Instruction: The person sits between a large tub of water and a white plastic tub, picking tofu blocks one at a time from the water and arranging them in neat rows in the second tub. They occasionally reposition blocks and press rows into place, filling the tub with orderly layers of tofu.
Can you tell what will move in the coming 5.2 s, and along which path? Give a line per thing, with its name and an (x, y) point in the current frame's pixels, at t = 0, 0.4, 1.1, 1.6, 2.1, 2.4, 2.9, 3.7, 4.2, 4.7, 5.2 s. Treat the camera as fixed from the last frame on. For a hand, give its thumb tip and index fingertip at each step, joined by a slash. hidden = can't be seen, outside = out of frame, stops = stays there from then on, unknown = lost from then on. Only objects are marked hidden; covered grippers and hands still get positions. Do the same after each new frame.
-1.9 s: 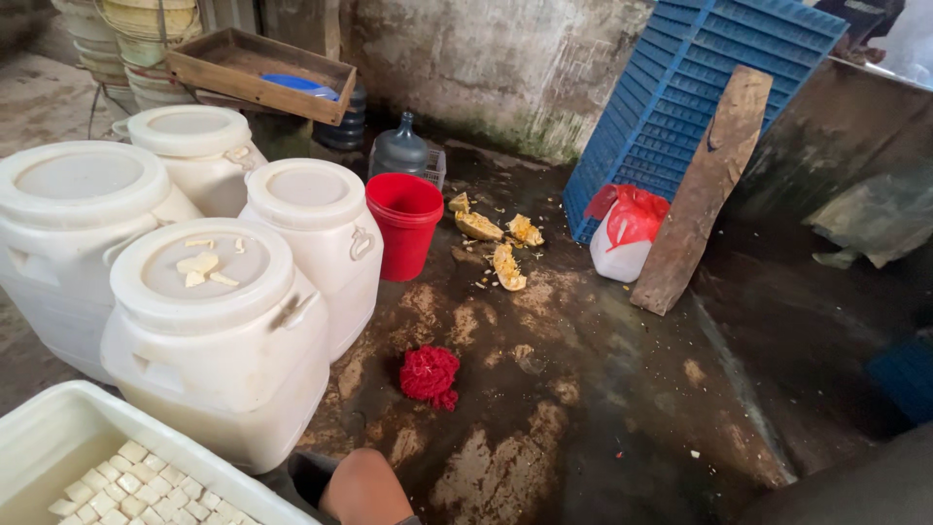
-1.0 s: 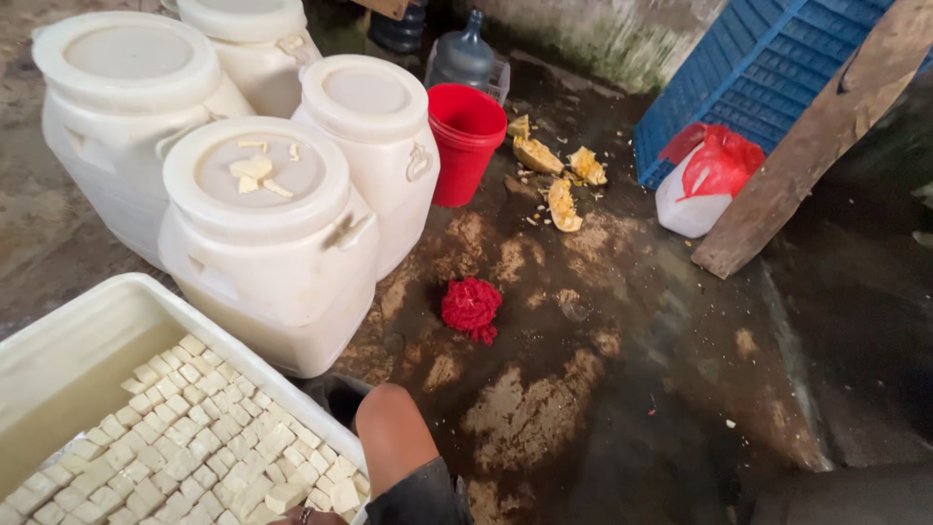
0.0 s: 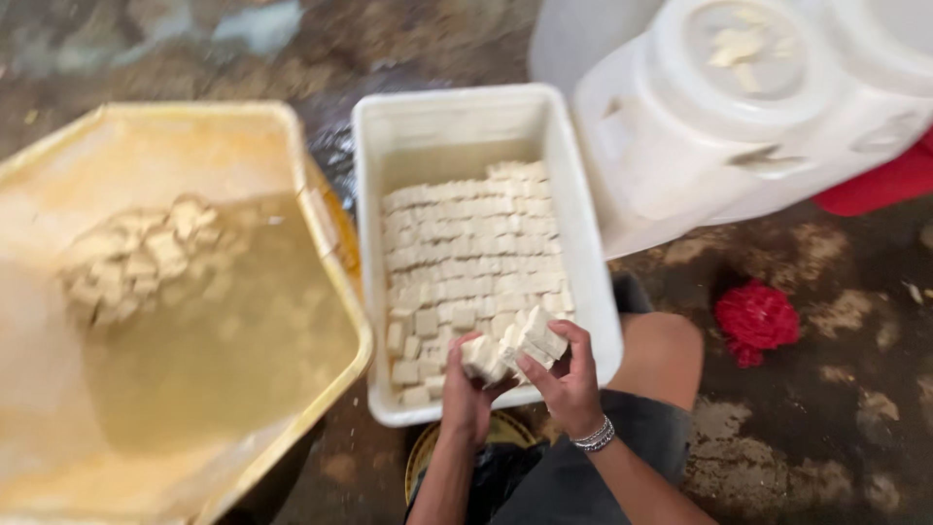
bunch of white tofu blocks: (519, 346) (508, 329) (505, 200) (468, 197) (459, 196) (458, 195) (461, 180) stops
bunch of white tofu blocks: hidden hidden hidden hidden hidden hidden hidden (534, 330) (519, 311) (529, 305) (468, 326)
left hand: (454, 346)/(479, 336) (448, 348)/(482, 332) (468, 262)/(455, 249) (441, 183)/(435, 169) (450, 195)/(458, 189) (455, 193)/(459, 193) (432, 200)/(428, 193) (499, 384)/(497, 370) (478, 362)/(471, 353) (498, 395)/(495, 395) (502, 393)/(499, 388)
right hand: (520, 364)/(546, 327) (502, 352)/(533, 304) (500, 217)/(524, 183) (478, 199)/(456, 198) (467, 204)/(461, 196) (463, 205)/(464, 200) (513, 211)/(512, 218) (521, 335)/(543, 324) (509, 318)/(523, 296) (519, 310)/(535, 296) (479, 349)/(466, 329)

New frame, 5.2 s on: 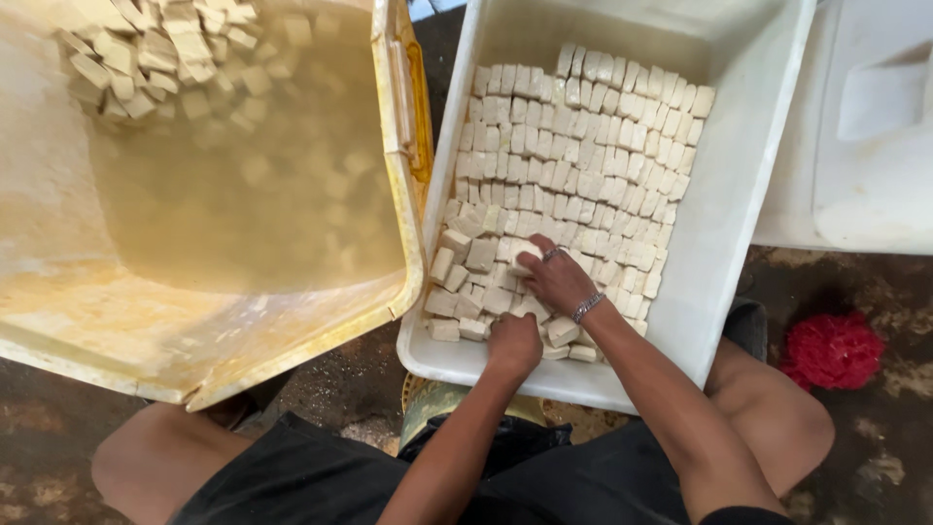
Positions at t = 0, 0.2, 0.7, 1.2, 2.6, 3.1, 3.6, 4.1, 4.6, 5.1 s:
bunch of white tofu blocks: (522, 254) (527, 255) (564, 296) (579, 285) (582, 202) (561, 178) (591, 147) (531, 4) (503, 56) (507, 55)
left hand: (530, 333)/(527, 324) (539, 334)/(538, 321) (514, 285)/(518, 274) (517, 268)/(520, 258) (537, 205)/(554, 220) (522, 185)/(549, 200) (511, 129)/(495, 103) (495, 131)/(474, 108) (501, 133)/(479, 119) (501, 133)/(481, 118)
right hand: (524, 283)/(519, 257) (527, 275)/(528, 241) (555, 336)/(556, 294) (568, 295)/(605, 247) (553, 232)/(608, 191) (537, 221)/(585, 173) (555, 189)/(615, 137) (528, 71)/(529, 12) (535, 93)/(499, 74) (488, 87)/(498, 78)

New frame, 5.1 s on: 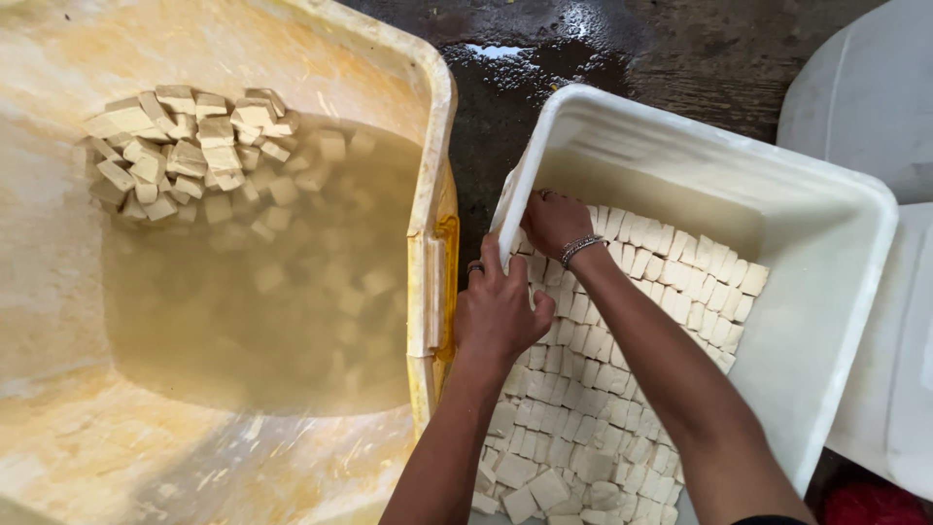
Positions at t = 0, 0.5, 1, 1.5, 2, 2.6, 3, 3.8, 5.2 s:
bunch of white tofu blocks: hidden hidden hidden hidden hidden hidden (609, 441) (590, 433) (558, 376)
left hand: (535, 295)/(514, 273) (532, 291)/(513, 269) (524, 271)/(515, 221) (494, 429)/(476, 384) (482, 395)/(470, 376) (522, 415)/(522, 397) (487, 462)/(492, 450) (525, 408)/(511, 376) (486, 514)/(477, 513)
right hand: (521, 214)/(532, 204) (566, 209)/(570, 187) (502, 363)/(500, 337) (481, 382)/(481, 358) (548, 448)/(547, 426) (596, 456)/(608, 433) (606, 452)/(617, 431) (579, 438)/(605, 423) (546, 391)/(565, 367)

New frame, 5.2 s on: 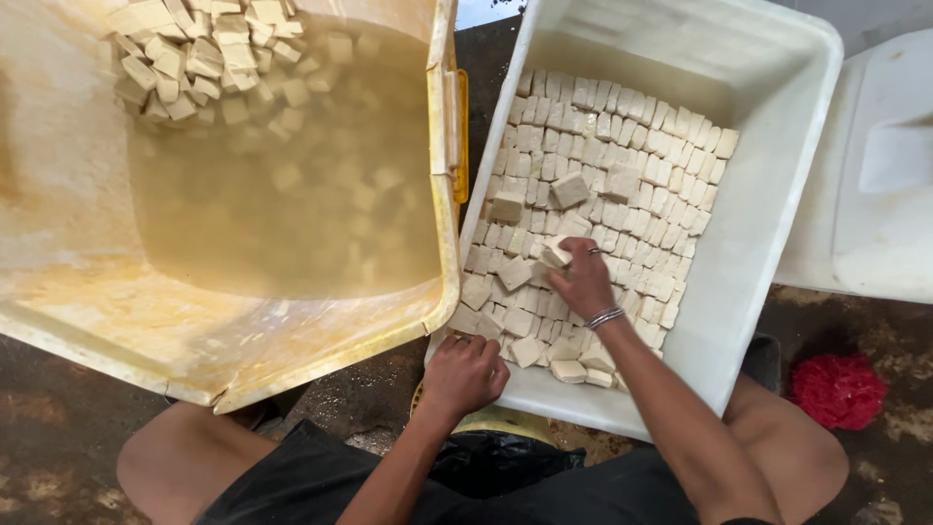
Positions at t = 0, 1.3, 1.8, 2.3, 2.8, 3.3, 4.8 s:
bunch of white tofu blocks: (554, 255) (578, 212) (564, 222) (555, 204) (697, 88) (689, 119) (710, 105)
left hand: (495, 360)/(487, 360) (519, 169)/(493, 108) (520, 170)/(490, 113) (514, 172)/(486, 117) (512, 176)/(481, 123) (508, 187)/(478, 130) (517, 175)/(487, 123)
right hand: (544, 271)/(560, 245) (572, 253)/(583, 216) (558, 271)/(558, 242) (546, 260)/(541, 220) (684, 145)/(686, 98) (696, 142)/(676, 123) (597, 213)/(604, 187)

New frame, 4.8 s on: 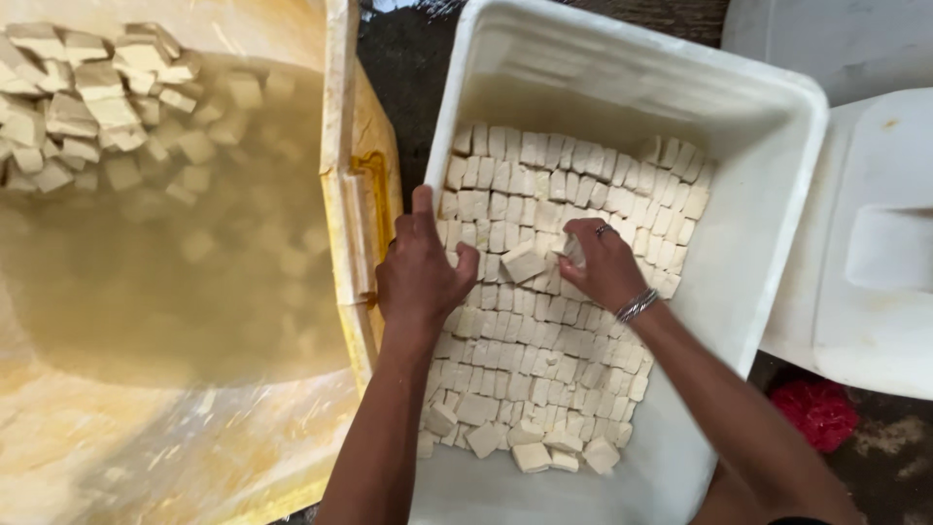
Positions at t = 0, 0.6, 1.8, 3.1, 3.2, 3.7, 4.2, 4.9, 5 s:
bunch of white tofu blocks: (571, 248) hidden hidden (602, 132) (595, 135) hidden hidden (618, 128) (618, 128)
left hand: (460, 247)/(421, 188) (468, 228)/(426, 184) (476, 226)/(427, 179) (462, 249)/(417, 196) (461, 250)/(415, 196) (462, 248)/(416, 193) (468, 243)/(419, 184) (445, 380)/(440, 362) (434, 384)/(427, 357)
right hand: (557, 264)/(564, 236) (454, 313)/(449, 302) (434, 405)/(429, 364) (618, 152)/(595, 117) (610, 151)/(583, 120) (593, 132)/(591, 113) (599, 141)/(602, 123) (562, 430)/(558, 407) (564, 415)/(561, 398)

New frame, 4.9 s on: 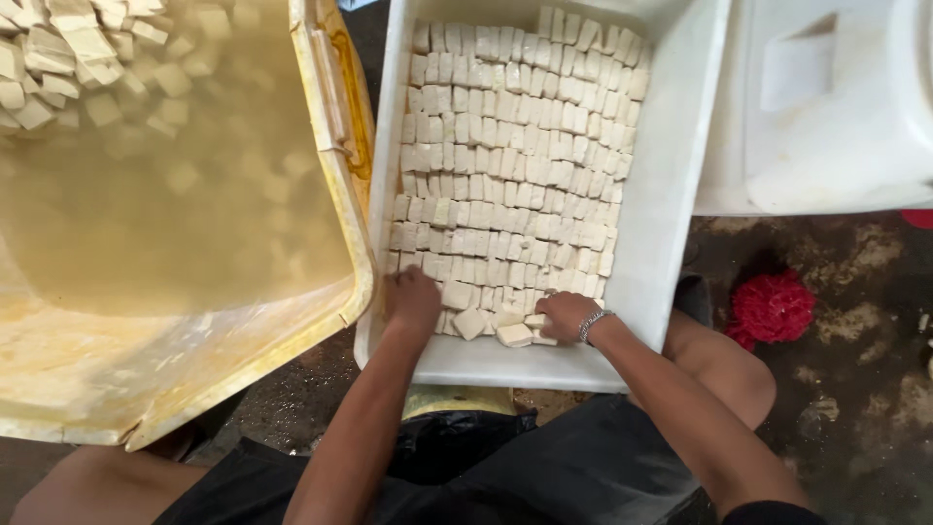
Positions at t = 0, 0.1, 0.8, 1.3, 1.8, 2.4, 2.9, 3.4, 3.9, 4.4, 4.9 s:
white tofu block: hidden hidden hidden hidden hidden (482, 240) (493, 236) (493, 236) (493, 236) (493, 236) (489, 216)
bunch of white tofu blocks: hidden hidden hidden hidden hidden hidden (558, 277) (561, 257) (548, 231) (531, 221) (509, 209)
left hand: (430, 293)/(424, 279) (421, 299)/(412, 276) (420, 298)/(421, 286) (418, 303)/(413, 301) (426, 312)/(416, 301) (482, 269)/(477, 241) (432, 331)/(429, 322) (437, 323)/(430, 321) (442, 331)/(432, 330) stops
right hand: (544, 330)/(539, 314) (544, 317)/(541, 305) (555, 302)/(567, 292) (536, 301)/(542, 298) (519, 302)/(536, 287) (510, 318)/(498, 299) (557, 280)/(565, 261) (545, 269)/(565, 250) (526, 230)/(555, 220) (511, 221)/(541, 202) (485, 220)/(517, 189)

